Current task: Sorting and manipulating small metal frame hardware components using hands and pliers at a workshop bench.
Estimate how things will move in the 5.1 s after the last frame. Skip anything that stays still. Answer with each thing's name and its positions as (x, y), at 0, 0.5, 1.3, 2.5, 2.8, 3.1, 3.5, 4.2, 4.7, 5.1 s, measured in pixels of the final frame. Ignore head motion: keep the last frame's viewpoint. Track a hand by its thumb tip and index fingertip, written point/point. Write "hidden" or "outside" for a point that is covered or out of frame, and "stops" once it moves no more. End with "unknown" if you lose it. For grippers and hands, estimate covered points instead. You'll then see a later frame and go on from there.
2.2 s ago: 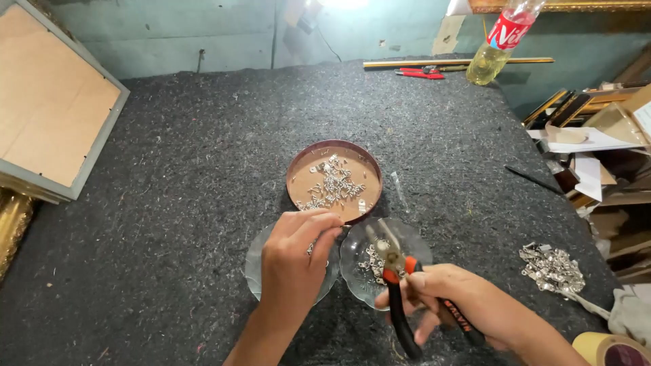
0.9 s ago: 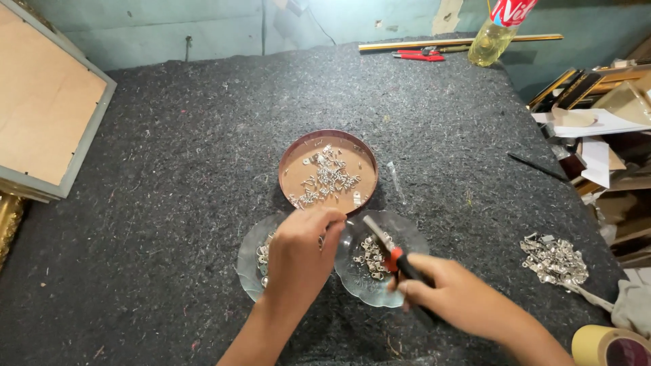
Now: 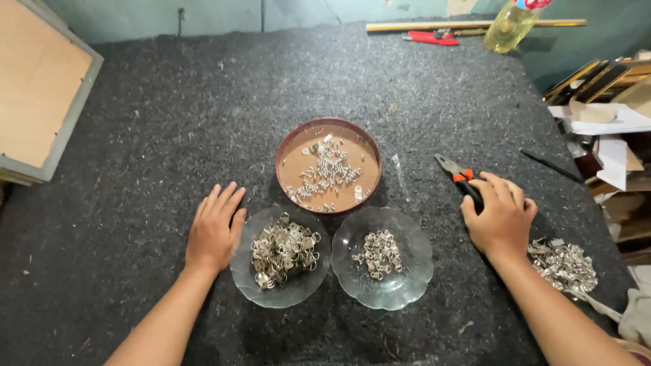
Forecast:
left hand: (244, 210)/(243, 189) (242, 213)/(241, 189) (241, 214)/(241, 189) (230, 211)/(237, 190) (223, 197)/(236, 189) (306, 152)/(311, 146) (319, 146)/(319, 146) (335, 137)/(345, 131) (329, 150)/(341, 153) (339, 158)/(342, 160)

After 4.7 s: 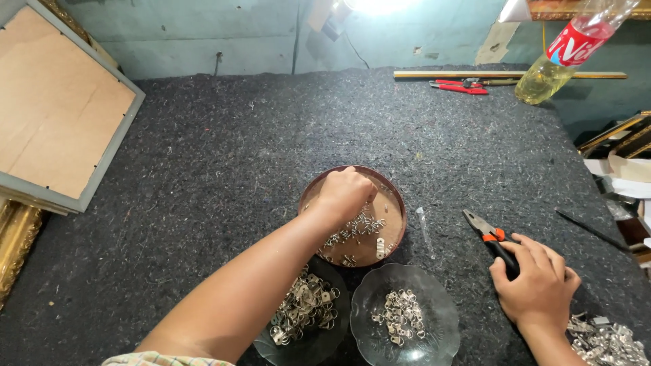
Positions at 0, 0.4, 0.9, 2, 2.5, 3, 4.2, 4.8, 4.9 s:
left hand: (354, 199)/(367, 203) (364, 209)/(367, 210) (362, 209)/(369, 209) (351, 231)/(350, 234) (347, 223)/(351, 227) (350, 224)/(354, 224) (360, 283)/(368, 295) (347, 365)/(355, 352) (346, 365)/(360, 355)
right hand: (500, 261)/(501, 248) (500, 262)/(501, 249) (501, 262)/(501, 250) (507, 268)/(508, 252) (513, 267)/(517, 251) (513, 268)/(518, 254) (486, 267)/(515, 243) outside outside

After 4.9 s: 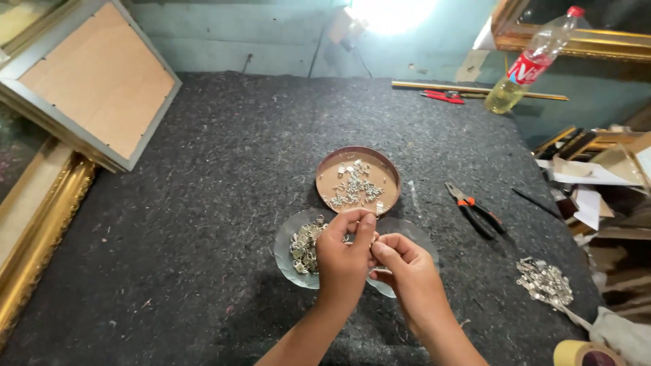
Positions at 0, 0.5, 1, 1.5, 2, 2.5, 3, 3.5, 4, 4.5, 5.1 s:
small metal ring hanger: hidden (378, 240) (385, 241) (384, 243) (380, 238) (384, 244) (390, 243) (393, 246) (392, 243) (388, 246) (391, 240)
left hand: (370, 218)/(377, 219) (371, 229)/(380, 236) (381, 238)/(382, 252) (375, 240)/(375, 253) (369, 236)/(366, 247) (379, 241)/(379, 246) (390, 256)/(388, 238) (393, 255)/(383, 242) (391, 248)/(385, 239) (384, 244)/(381, 243) (386, 245)/(384, 242)
right hand: (377, 244)/(372, 252) (394, 246)/(387, 238) (397, 243)/(396, 237) (395, 243)/(399, 236) (388, 255)/(395, 236) (389, 254)/(382, 241) (399, 250)/(395, 248) (403, 250)/(399, 249) (403, 247)/(400, 246) (397, 250)/(399, 248) (396, 248)/(402, 238)

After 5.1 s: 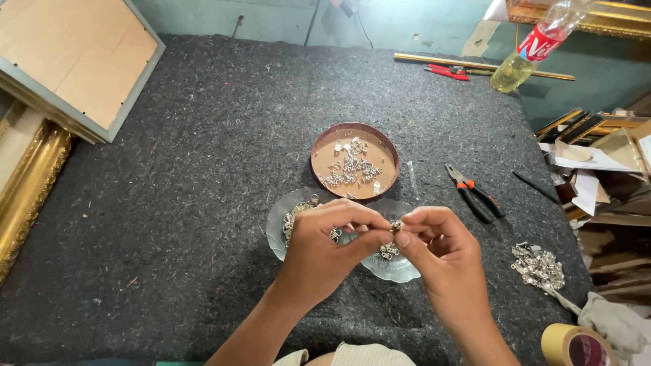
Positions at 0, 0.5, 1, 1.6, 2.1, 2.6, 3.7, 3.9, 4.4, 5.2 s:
small metal ring hanger: (396, 228) (391, 227) (384, 230) (393, 232) (404, 229) (404, 228) (414, 233) (411, 229) (395, 226) (371, 216)
left hand: (392, 235)/(389, 231) (385, 227)/(387, 242) (380, 231)/(372, 250) (386, 228)/(388, 232) (393, 231)/(402, 234) (400, 233)/(400, 232) (408, 234)/(409, 241) (402, 235)/(405, 238) (383, 230)/(385, 237) (364, 218)/(367, 216)
right hand: (399, 236)/(406, 225) (394, 237)/(399, 224) (389, 243)/(385, 250) (397, 240)/(401, 242) (406, 239)/(422, 233) (406, 239)/(409, 232) (422, 233)/(416, 244) (417, 229)/(409, 241) (405, 236)/(395, 246) (468, 207)/(469, 197)

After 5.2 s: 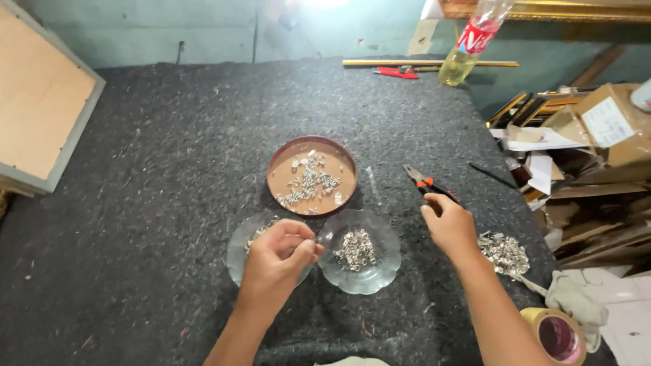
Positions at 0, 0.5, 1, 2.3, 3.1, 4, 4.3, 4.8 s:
pliers with black and orange handles: (424, 184) (426, 179) (439, 171) (339, 258) (347, 272) (433, 254) (419, 230) (402, 184)
small metal ring hanger: (317, 240) (316, 234) (318, 234) (284, 243) (285, 254) (350, 239) (348, 242) hidden
left hand: (310, 244)/(313, 241) (313, 236)/(315, 237) (313, 233)/(315, 233) (275, 247)/(280, 252) (276, 257)/(279, 263) (348, 238)/(351, 240) (345, 239)/(345, 241) (328, 235)/(328, 224)
right hand: (425, 209)/(426, 197) (427, 187)/(428, 189) (444, 177)/(435, 197) (340, 288)/(357, 280) (341, 295)/(354, 289) (430, 262)/(450, 284) (422, 244)/(428, 239) (410, 198)/(413, 190)

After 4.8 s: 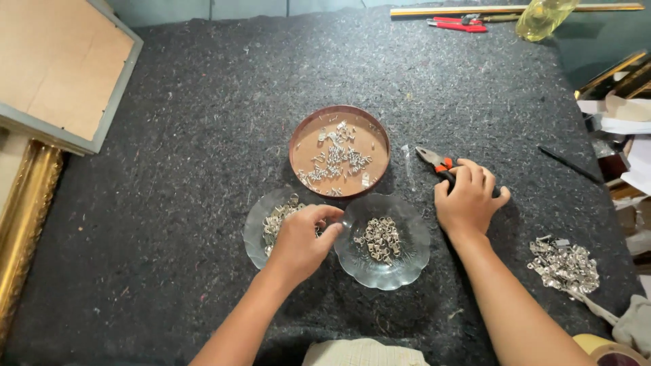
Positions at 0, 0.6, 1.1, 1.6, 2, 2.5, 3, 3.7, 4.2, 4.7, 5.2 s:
small metal ring hanger: hidden hidden hidden hidden hidden hidden hidden hidden hidden (310, 199) (297, 246)
left hand: (340, 225)/(342, 212) (316, 165)/(321, 162) (326, 192)/(323, 187) (308, 138)/(310, 136) (321, 112)/(333, 113) (326, 118)/(336, 124) (314, 138)/(319, 138) (322, 157)/(329, 157) (335, 150)/(336, 149) (306, 204)/(313, 195) (290, 250)/(297, 240)

